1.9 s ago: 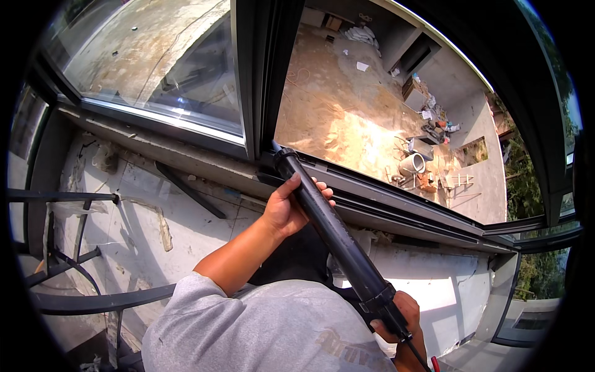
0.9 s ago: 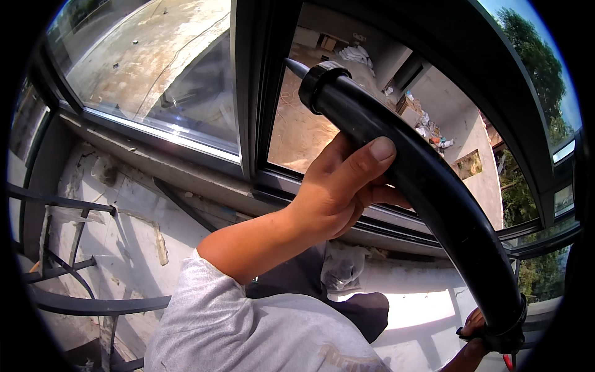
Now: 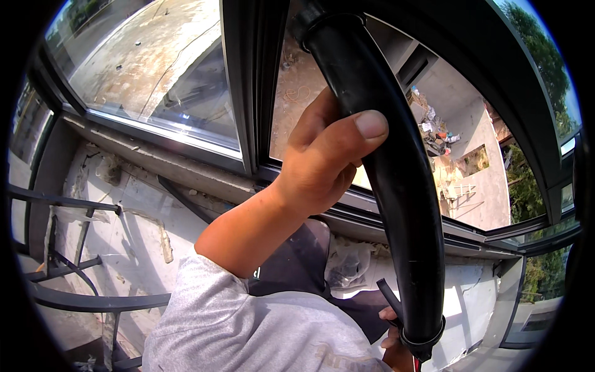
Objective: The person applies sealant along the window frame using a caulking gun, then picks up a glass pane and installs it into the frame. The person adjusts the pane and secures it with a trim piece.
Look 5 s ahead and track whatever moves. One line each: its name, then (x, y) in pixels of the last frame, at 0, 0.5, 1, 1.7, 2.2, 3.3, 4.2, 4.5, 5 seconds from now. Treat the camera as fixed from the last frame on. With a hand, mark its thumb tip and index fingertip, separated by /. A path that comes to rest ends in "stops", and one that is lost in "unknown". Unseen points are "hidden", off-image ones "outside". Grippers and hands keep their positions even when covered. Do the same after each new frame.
black caulking gun with red hook: (404, 186) (387, 205) (385, 211) (367, 218) (351, 228) (414, 247) (467, 268) (480, 268) (486, 270)
left hand: (375, 118)/(390, 95) (333, 99)/(383, 84) (390, 133)/(398, 110) (350, 134)/(403, 117) (325, 126)/(394, 104) (453, 188)/(475, 175) (510, 226)/(501, 226) (513, 227)/(508, 225) (519, 234)/(513, 231)
right hand: (387, 331)/(404, 312) (375, 328)/(383, 311) (364, 326)/(372, 310) (357, 312)/(367, 303) (361, 308)/(367, 303) (384, 314)/(391, 308) (418, 307)/(430, 295) (436, 304)/(430, 306) (440, 300)/(431, 301)

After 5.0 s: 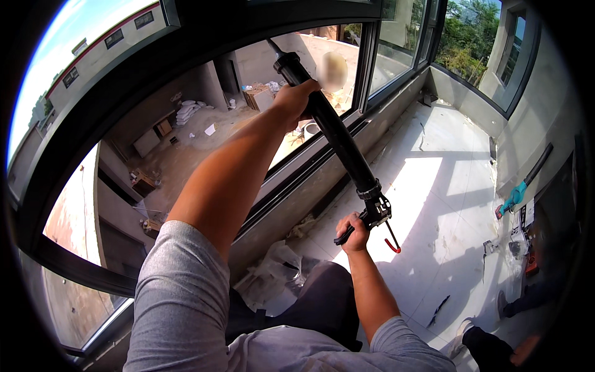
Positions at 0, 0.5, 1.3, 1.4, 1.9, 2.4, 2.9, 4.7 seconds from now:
black caulking gun with red hook: (346, 147) (352, 142) (375, 119) (379, 118) (398, 104) (408, 94) (417, 80) (487, 195)
left hand: (319, 84)/(317, 90) (327, 79)/(323, 88) (245, 23)/(257, 14) (246, 26)/(257, 18) (246, 25)/(255, 19) (246, 25)/(256, 20) (242, 23)/(253, 19) (422, 111)/(427, 121)
right hand: (354, 216)/(351, 226) (361, 220)/(355, 208) (383, 184)/(377, 184) (386, 180)/(380, 180) (399, 153)/(395, 155) (408, 137)/(403, 137) (446, 125)/(417, 103) (515, 268)/(497, 266)

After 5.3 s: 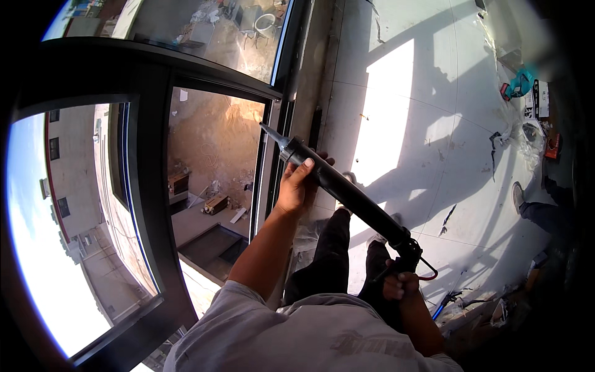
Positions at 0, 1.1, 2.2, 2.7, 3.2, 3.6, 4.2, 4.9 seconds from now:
black caulking gun with red hook: (364, 208) (301, 114) (307, 111) (337, 122) (349, 121) (347, 114) (333, 142) (334, 147)
left hand: (307, 160)/(314, 153) (219, 92)/(232, 82) (235, 95)/(243, 88) (272, 104)/(279, 104) (293, 105)/(298, 107) (292, 102)/(300, 104) (288, 109)/(295, 115) (290, 109)/(295, 116)
right hand: (404, 276)/(389, 261) (397, 184)/(375, 177) (398, 159)/(386, 176) (406, 157)/(400, 175) (403, 145)/(400, 163) (415, 128)/(387, 135) (366, 213)/(359, 184) (366, 212)/(360, 189)

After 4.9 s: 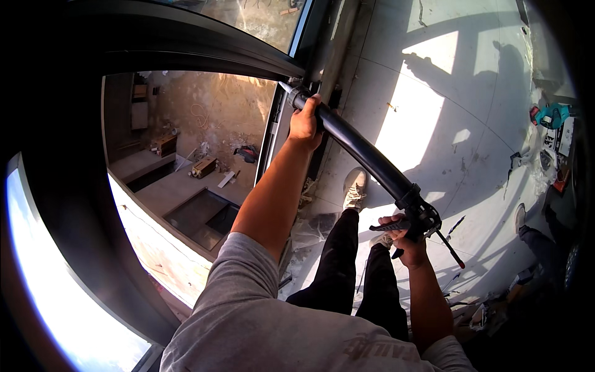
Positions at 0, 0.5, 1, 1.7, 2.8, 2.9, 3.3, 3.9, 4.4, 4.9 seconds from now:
black caulking gun with red hook: (374, 160) (384, 150) (377, 168) (339, 236) (315, 283) (314, 285) (312, 291) (301, 306) (291, 313) (285, 318)
left hand: (317, 95)/(320, 103) (321, 90)/(322, 100) (315, 111)/(315, 119) (286, 191)/(293, 192) (290, 269)/(289, 265) (289, 271)/(288, 268) (288, 275)/(286, 272) (277, 298)/(278, 294) (269, 308)/(274, 303) (268, 310)/(273, 305)
right hand: (398, 245)/(396, 217) (413, 230)/(410, 210) (408, 238)/(405, 229) (369, 282)/(369, 281) (343, 307)/(345, 306) (342, 310)/(343, 308) (339, 316)/(333, 311) (333, 323)/(331, 318) (324, 324)/(326, 320) (317, 339)/(311, 327)

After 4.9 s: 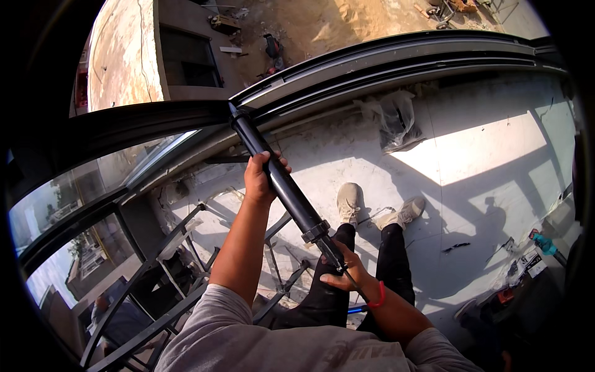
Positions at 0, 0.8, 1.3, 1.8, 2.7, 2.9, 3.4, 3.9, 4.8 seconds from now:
black caulking gun with red hook: (290, 193) (306, 178) (307, 178) (336, 201) (430, 295) (469, 303) (496, 323) (485, 343) (457, 369)
left hand: (265, 154)/(277, 154) (269, 139)/(275, 143) (277, 141)/(277, 144) (308, 181)/(310, 179) (407, 269)/(417, 263) (484, 277)/(476, 271) (538, 304)/(524, 300) (507, 344)/(500, 336) (471, 369)/(468, 360)
right hand: (325, 273)/(327, 242) (344, 251)/(341, 230) (361, 233)/(339, 240) (418, 248)/(395, 259) (431, 323)/(417, 334) (452, 328)/(433, 330) (460, 342)/(447, 336) (446, 350)/(436, 343) outside/(411, 368)

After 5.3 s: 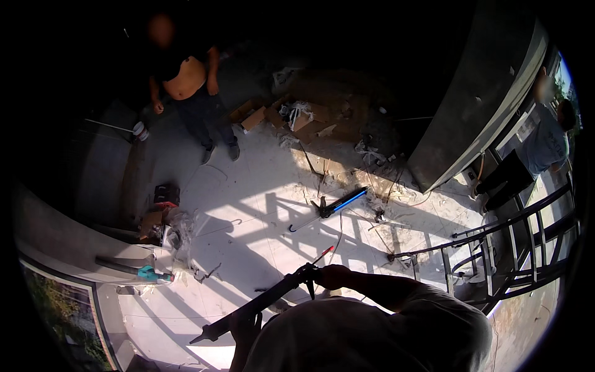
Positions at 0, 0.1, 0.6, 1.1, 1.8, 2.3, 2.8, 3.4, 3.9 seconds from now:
black caulking gun with red hook: (265, 300) (256, 301) (225, 265) (213, 240) (174, 217) (147, 215) (143, 231) stops
left hand: (244, 315)/(249, 310) (232, 310)/(241, 307) (207, 266)/(214, 265) (201, 242)/(207, 242) (173, 247)/(178, 246) (164, 288)/(168, 287) (189, 290)/(196, 293) (170, 264)/(177, 266) (178, 282)/(180, 281)
right hand: (317, 281)/(317, 278) (314, 280)/(315, 276) (294, 263)/(301, 261) (281, 241)/(287, 239) (221, 208)/(227, 205) (179, 210)/(179, 206) (163, 228)/(163, 228) (170, 238)/(172, 238) (198, 208)/(200, 207)

